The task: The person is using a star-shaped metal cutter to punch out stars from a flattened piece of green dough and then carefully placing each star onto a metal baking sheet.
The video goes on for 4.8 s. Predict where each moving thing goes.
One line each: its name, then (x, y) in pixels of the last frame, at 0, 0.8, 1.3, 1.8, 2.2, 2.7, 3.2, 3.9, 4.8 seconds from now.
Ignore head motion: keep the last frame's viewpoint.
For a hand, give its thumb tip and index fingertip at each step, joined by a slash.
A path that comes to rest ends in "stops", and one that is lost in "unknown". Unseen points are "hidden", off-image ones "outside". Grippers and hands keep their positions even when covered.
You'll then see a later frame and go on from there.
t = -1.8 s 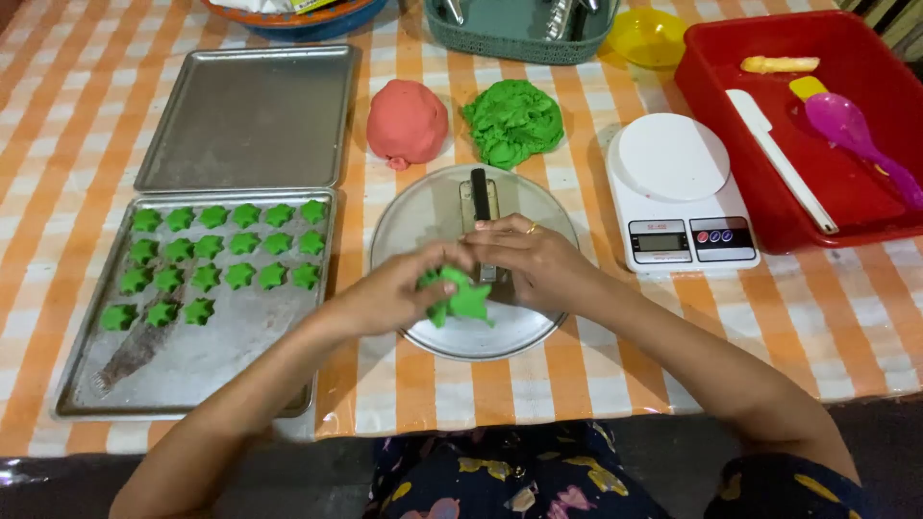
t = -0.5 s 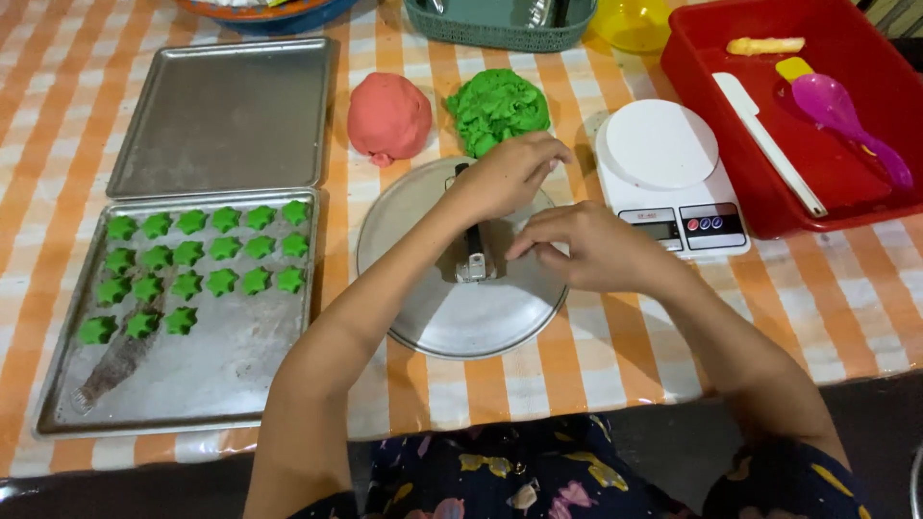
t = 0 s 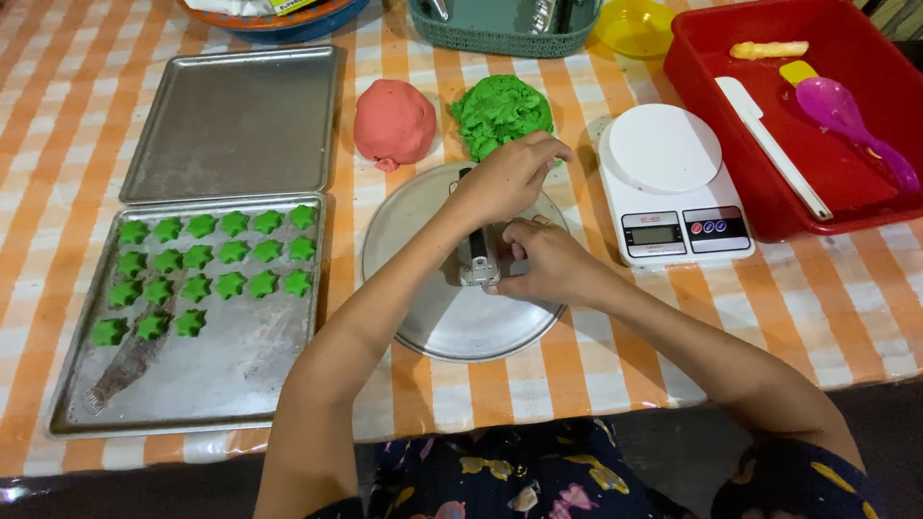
left hand: (545, 162)/(568, 163) (548, 165)/(562, 167) (549, 164)/(561, 170) (549, 165)/(560, 171) (547, 164)/(561, 170) (548, 162)/(560, 168) (549, 163)/(563, 168) (543, 169)/(565, 164) (467, 274)/(446, 228)
right hand: (497, 294)/(506, 246) (555, 303)/(508, 294) (538, 314)/(517, 298) (538, 308)/(522, 299) (536, 262)/(512, 249) (521, 250)/(512, 245) (526, 234)/(512, 231) (517, 218)/(515, 217) (515, 145)/(521, 153)

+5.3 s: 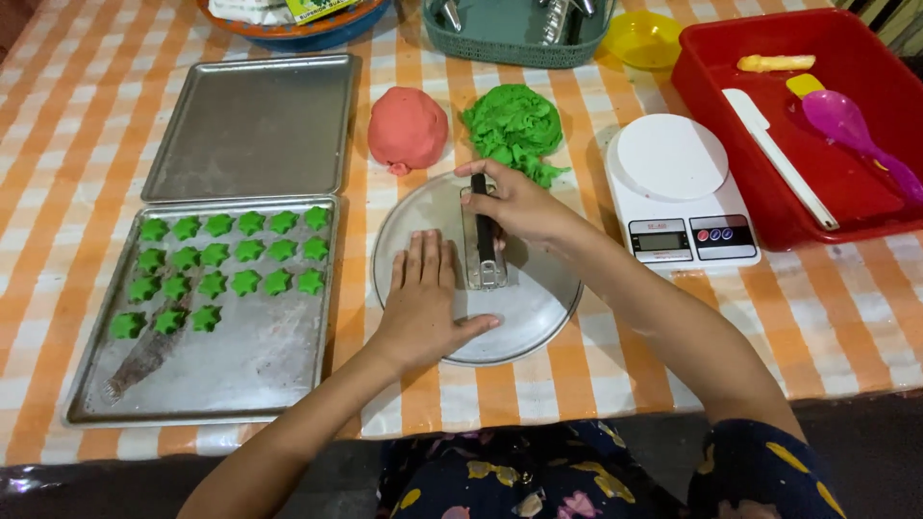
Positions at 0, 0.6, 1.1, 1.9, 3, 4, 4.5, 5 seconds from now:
metal star cutter with black handle: (483, 229) (553, 200) (573, 224) (621, 201) stops
left hand: (504, 320)/(446, 246) (483, 309)/(445, 247) (451, 221)/(466, 193) (465, 208)/(482, 195) (522, 117)/(533, 111) (515, 113)/(519, 107) (494, 156)/(503, 153) (481, 183)/(489, 178)
right hand: (463, 198)/(457, 172) (534, 189)/(522, 130) (548, 204)/(538, 172) (515, 225)/(510, 219) (518, 222)/(509, 219) (520, 223)/(518, 228) (517, 212)/(510, 208) (501, 218)/(500, 213)

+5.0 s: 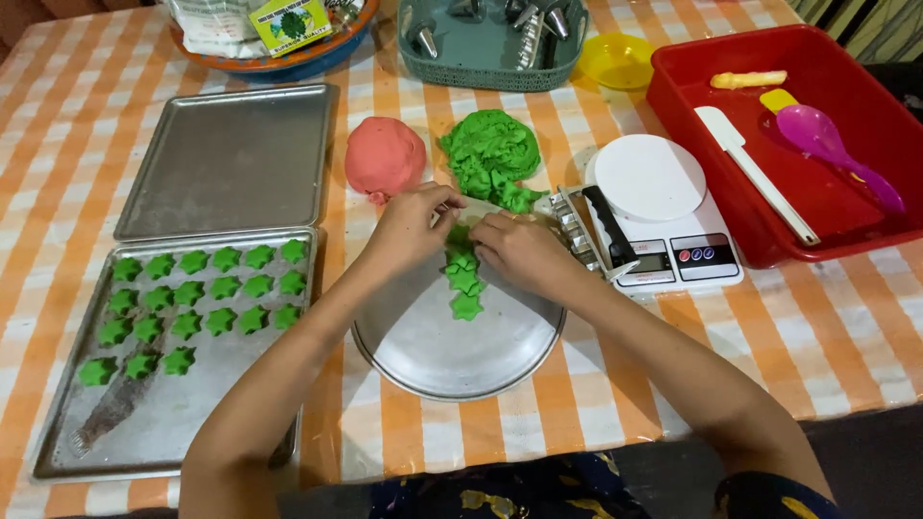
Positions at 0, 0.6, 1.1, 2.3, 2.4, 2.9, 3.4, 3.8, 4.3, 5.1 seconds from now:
green dough star: (459, 236) (459, 236) (459, 236) (459, 236) (459, 236) (455, 238) (446, 235) (470, 326) (447, 307) (455, 321)
left hand: (454, 213)/(462, 207) (443, 218)/(456, 212) (437, 230)/(451, 219) (432, 370)/(444, 350) (433, 369)/(444, 349) (437, 372)/(448, 355) (438, 379)/(447, 352) (477, 350)/(464, 298) (443, 315)/(436, 297) (461, 327)/(461, 311)
right hand: (477, 246)/(476, 241) (480, 246)/(476, 240) (481, 242)/(475, 241) (470, 210)/(430, 206) (487, 228)/(441, 215) (468, 228)/(452, 233) (448, 241)/(430, 217) (476, 350)/(477, 320) (472, 325)/(466, 297) (467, 323)/(457, 325)

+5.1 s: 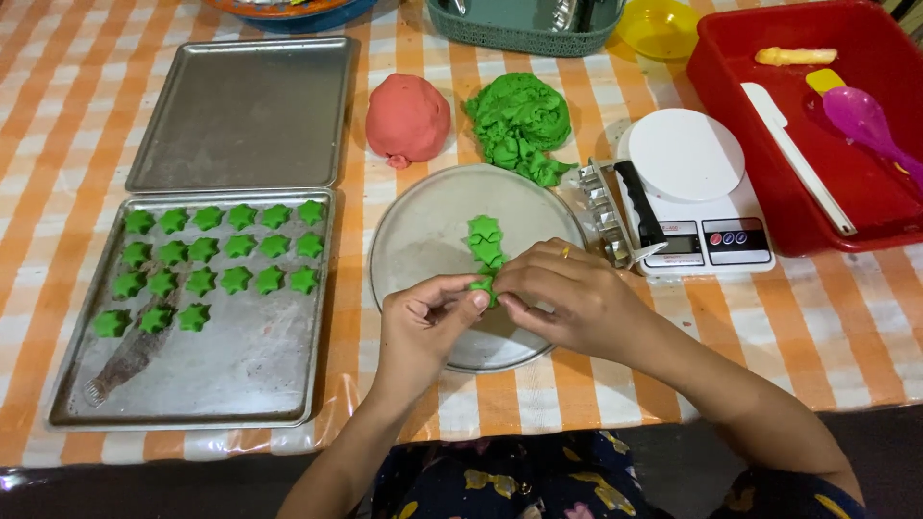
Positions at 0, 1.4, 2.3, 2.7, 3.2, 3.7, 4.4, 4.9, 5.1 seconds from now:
green dough star: (485, 290) (477, 280) (472, 285) (477, 281) (479, 281) (475, 276) (482, 283) (339, 295) (166, 321)
left hand: (487, 298)/(487, 281) (480, 295)/(472, 275) (481, 297)/(473, 275) (478, 292)/(482, 268) (473, 285)/(481, 264) (476, 291)/(468, 261) (486, 298)/(476, 268) (351, 309)/(336, 278) (180, 331)/(147, 313)
right hand: (497, 293)/(488, 294) (514, 277)/(510, 269) (503, 289)/(494, 277) (495, 287)/(491, 282) (498, 286)/(495, 277) (496, 284)/(495, 277) (494, 289)/(494, 287) (507, 259)/(497, 260) (496, 271)/(484, 269)

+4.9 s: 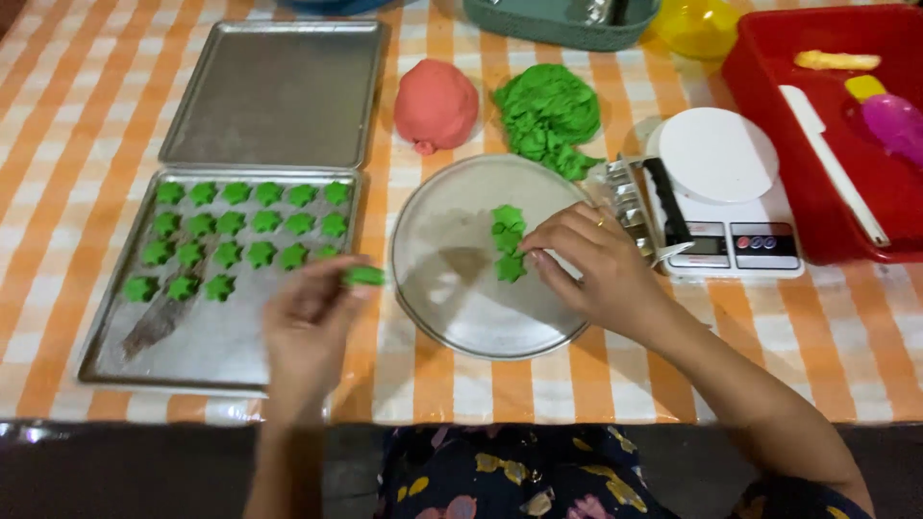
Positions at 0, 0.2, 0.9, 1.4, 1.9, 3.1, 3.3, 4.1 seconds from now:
green dough star: (365, 275) (196, 292) (252, 289) stops
green dough star: (508, 218) (508, 218) (508, 218) (508, 218) (508, 218) (518, 226) (519, 227) (514, 193)
left hand: (375, 291)/(362, 259) (208, 303)/(178, 283) (244, 289)/(236, 276) (208, 300)/(216, 282) (245, 328)/(257, 297) (495, 223)/(496, 229) (499, 225)/(499, 229) (504, 208)/(522, 179)
right hand: (532, 250)/(522, 250) (519, 262)/(507, 259) (516, 278)/(506, 280) (516, 282)/(510, 283) (522, 276)/(515, 280) (562, 235)/(545, 231) (562, 236)/(547, 231) (553, 223)/(537, 215)

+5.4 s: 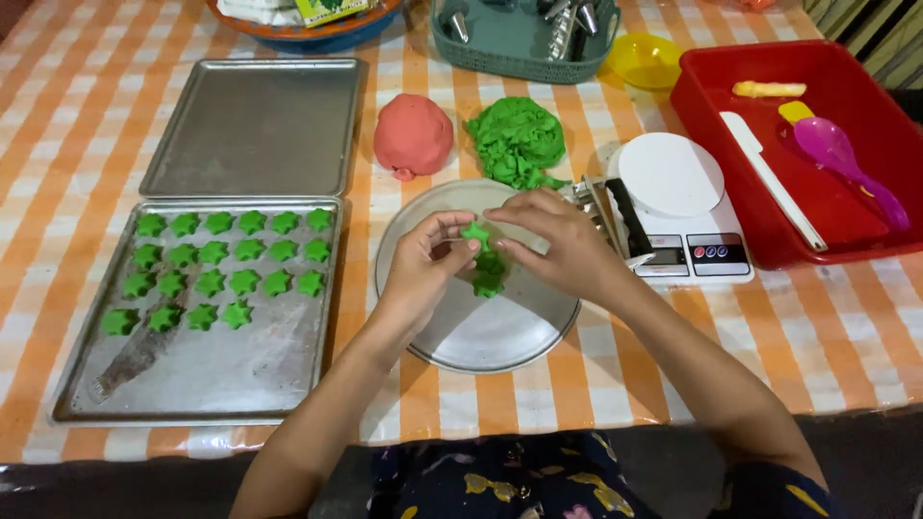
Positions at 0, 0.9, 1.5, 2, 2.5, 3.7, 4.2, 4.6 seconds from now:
left hand: (476, 244)/(473, 220) (489, 253)/(484, 226) (489, 249)/(482, 224) (477, 243)/(467, 227) (487, 250)/(480, 229) (493, 254)/(489, 233) (481, 242)/(478, 217) (485, 248)/(484, 225)
right hand: (501, 241)/(487, 215) (495, 249)/(492, 243) (496, 248)/(493, 242) (501, 244)/(492, 230) (497, 246)/(494, 242) (495, 250)/(494, 246) (501, 243)/(498, 236) (494, 251)/(491, 243)

